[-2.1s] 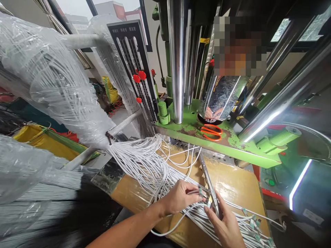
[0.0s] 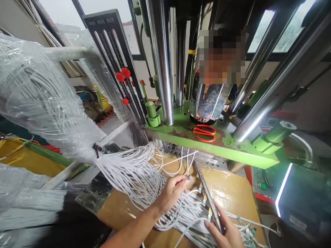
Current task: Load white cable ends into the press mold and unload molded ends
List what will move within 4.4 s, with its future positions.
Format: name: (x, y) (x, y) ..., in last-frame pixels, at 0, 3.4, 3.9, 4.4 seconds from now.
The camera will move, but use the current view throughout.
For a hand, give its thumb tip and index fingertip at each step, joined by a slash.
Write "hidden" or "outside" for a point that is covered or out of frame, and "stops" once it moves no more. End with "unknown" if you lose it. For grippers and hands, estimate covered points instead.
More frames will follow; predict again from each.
metal fixture bar: (208, 196) (202, 187) stops
metal fixture bar: hidden (203, 149) (204, 155) (206, 163)
left hand: (190, 180)/(193, 183) (192, 155)/(191, 159) (189, 153)/(190, 158) (180, 161)/(183, 167)

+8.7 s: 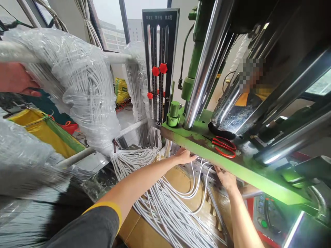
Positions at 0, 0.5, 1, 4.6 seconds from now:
metal fixture bar: (216, 210) (216, 210) (216, 210) (223, 225)
left hand: (197, 158)/(192, 160) (204, 160)/(201, 161) (204, 164)/(205, 165) (204, 236)/(213, 240)
right hand: (215, 165)/(217, 163) (207, 165)/(208, 163) (211, 167)/(211, 165) (232, 242)/(228, 226)

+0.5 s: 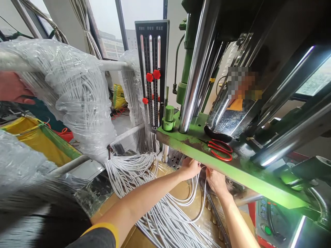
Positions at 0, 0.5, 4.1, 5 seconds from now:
metal fixture bar: (217, 217) (217, 217) (223, 232) (224, 209)
left hand: (202, 163)/(199, 164) (202, 168)/(203, 168) (203, 245)/outside (185, 223)/(186, 221)
right hand: (206, 168)/(206, 166) (210, 170)/(210, 168) outside/(228, 233) (199, 235)/(194, 230)

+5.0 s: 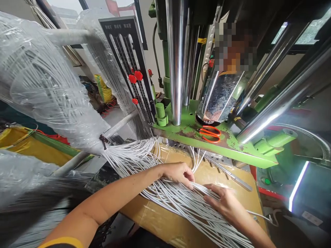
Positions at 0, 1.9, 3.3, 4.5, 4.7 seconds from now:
metal fixture bar: (229, 174) (229, 174) hidden (214, 199) (214, 199)
small bunch of white cables: (199, 187) (192, 211) (201, 226) (194, 209) (194, 206)
left hand: (192, 190)/(193, 188) (206, 216)/(204, 224) (205, 231)/(215, 231) (206, 203)/(208, 204) (207, 203)/(209, 204)
right hand: (206, 196)/(201, 194) (220, 185)/(217, 174) unknown

